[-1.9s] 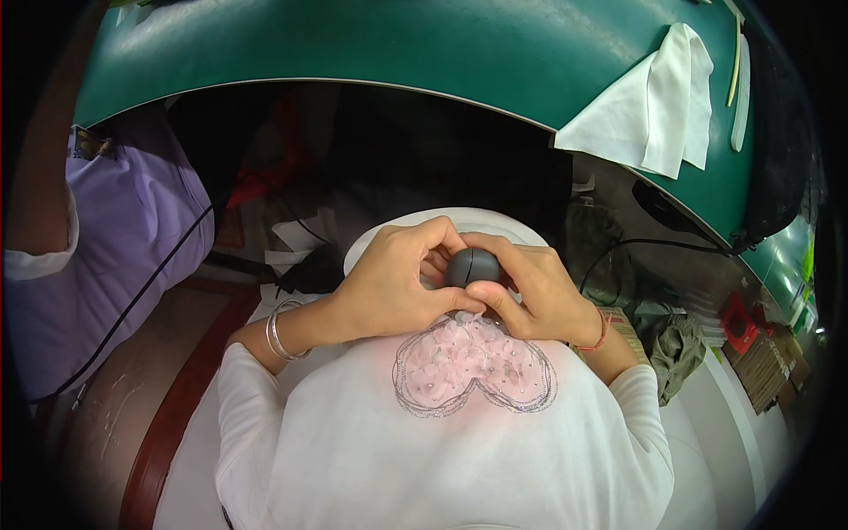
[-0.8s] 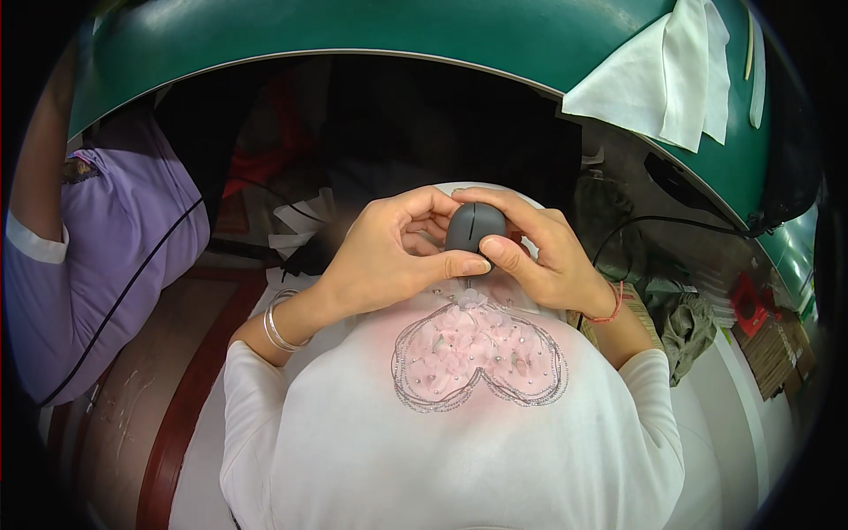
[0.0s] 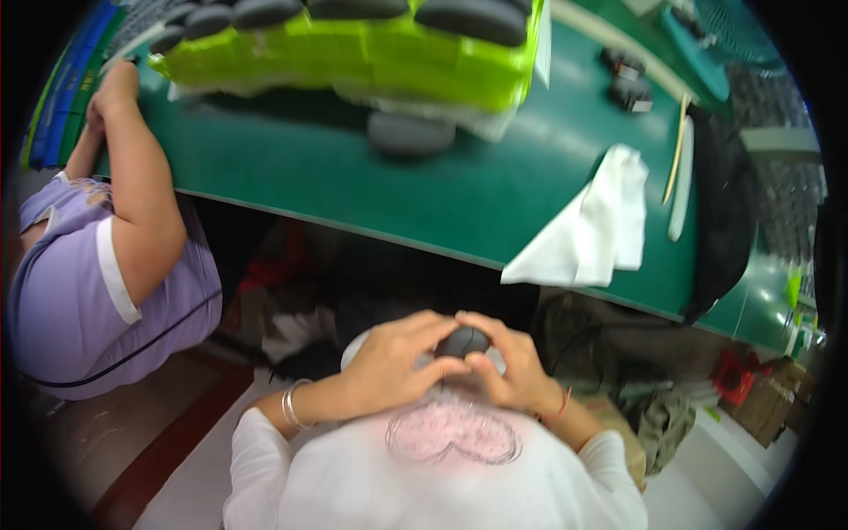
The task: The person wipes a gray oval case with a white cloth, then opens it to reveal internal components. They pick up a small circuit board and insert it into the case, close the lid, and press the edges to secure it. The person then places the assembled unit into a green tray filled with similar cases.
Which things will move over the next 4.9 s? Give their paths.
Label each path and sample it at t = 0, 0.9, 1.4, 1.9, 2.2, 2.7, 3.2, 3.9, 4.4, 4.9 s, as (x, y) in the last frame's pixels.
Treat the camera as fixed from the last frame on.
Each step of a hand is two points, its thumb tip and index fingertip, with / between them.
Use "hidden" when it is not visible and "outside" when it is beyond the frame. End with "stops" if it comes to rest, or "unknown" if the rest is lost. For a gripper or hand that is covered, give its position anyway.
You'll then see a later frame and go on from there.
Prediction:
gray oval earbud case: (462, 343) (614, 117) (613, 137) (613, 147) (609, 148) (585, 152) (598, 141) (592, 146) (583, 149) (594, 130)
left hand: (460, 367)/(460, 326) (602, 159)/(611, 82) (589, 167)/(587, 99) (572, 182)/(593, 115) (566, 188)/(594, 108) (552, 189)/(591, 113) (556, 183)/(592, 104) (544, 176)/(597, 104) (540, 178)/(587, 109) (553, 169)/(593, 91)
right hand: (468, 356)/(465, 315) (650, 118)/(621, 87) (637, 153)/(630, 108) (636, 141)/(617, 100) (617, 146)/(612, 98) (551, 182)/(588, 96) (588, 146)/(598, 92) (563, 166)/(600, 92) (564, 166)/(590, 92) (571, 153)/(602, 82)

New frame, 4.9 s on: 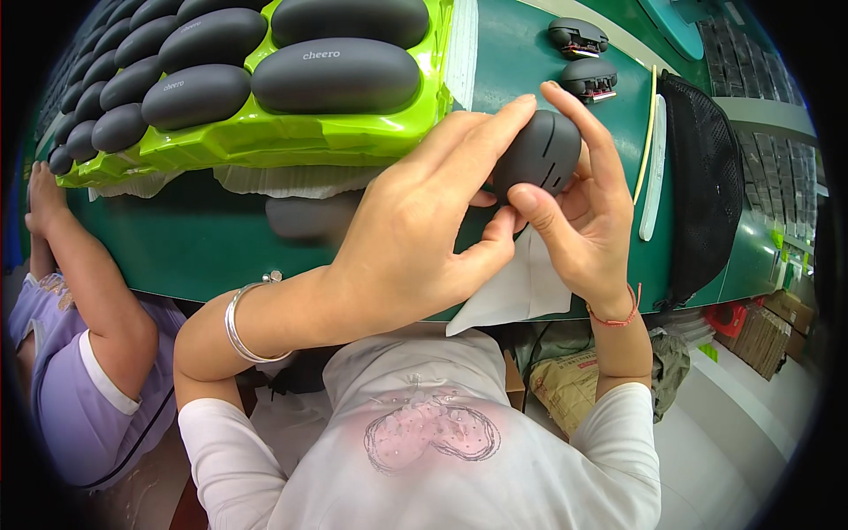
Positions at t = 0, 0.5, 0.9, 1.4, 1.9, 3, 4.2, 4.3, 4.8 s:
gray oval earbud case: (538, 158) (549, 159) (530, 174) (531, 178) (541, 177) (574, 183) (562, 173) (559, 166) (558, 182)
left hand: (488, 211)/(535, 108) (511, 208)/(523, 93) (505, 209)/(521, 114) (504, 210)/(524, 137) (516, 208)/(534, 113) (533, 232)/(546, 152) (511, 195)/(529, 131) (504, 188)/(519, 128) (541, 232)/(533, 137)
right hand: (509, 191)/(548, 85) (527, 202)/(565, 90) (520, 218)/(534, 126) (521, 214)/(536, 133) (521, 219)/(564, 115) (617, 129)/(541, 173) (653, 154)/(546, 128) (643, 150)/(544, 124) (610, 170)/(560, 128)

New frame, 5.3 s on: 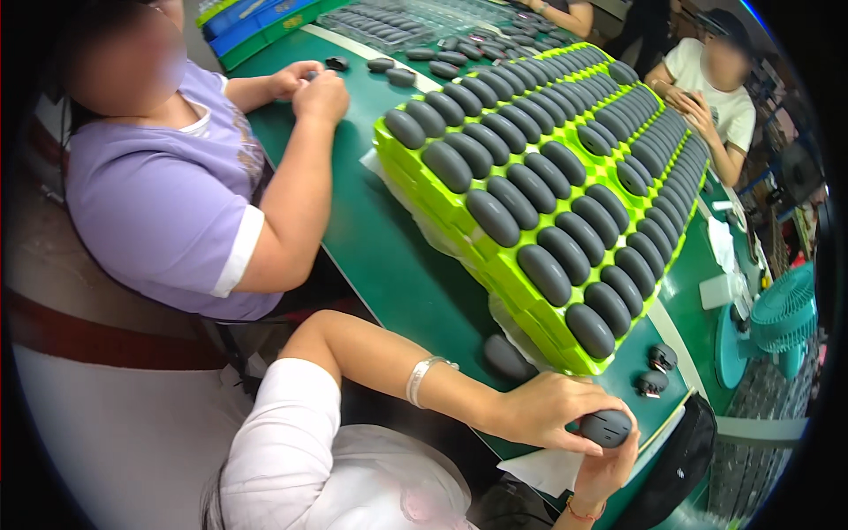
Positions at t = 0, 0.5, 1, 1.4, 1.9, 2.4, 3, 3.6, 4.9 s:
gray oval earbud case: (606, 428) (622, 418) (626, 429) (625, 428) (624, 427) (628, 423) (700, 344) (691, 253) (692, 244)
left hand: (594, 449)/(626, 399) (584, 449)/(619, 403) (570, 460)/(609, 409) (571, 454)/(608, 412) (567, 457)/(603, 411) (580, 449)/(614, 409) (554, 472)/(576, 467) (533, 475)/(549, 476) (509, 484)/(523, 480)
right hand: (642, 433)/(621, 400) (597, 454)/(630, 414) (578, 467)/(624, 417) (603, 446)/(621, 413) (628, 445)/(616, 412) (593, 438)/(624, 405) (686, 349)/(699, 329) (686, 256)/(700, 248) (576, 387)/(585, 392)

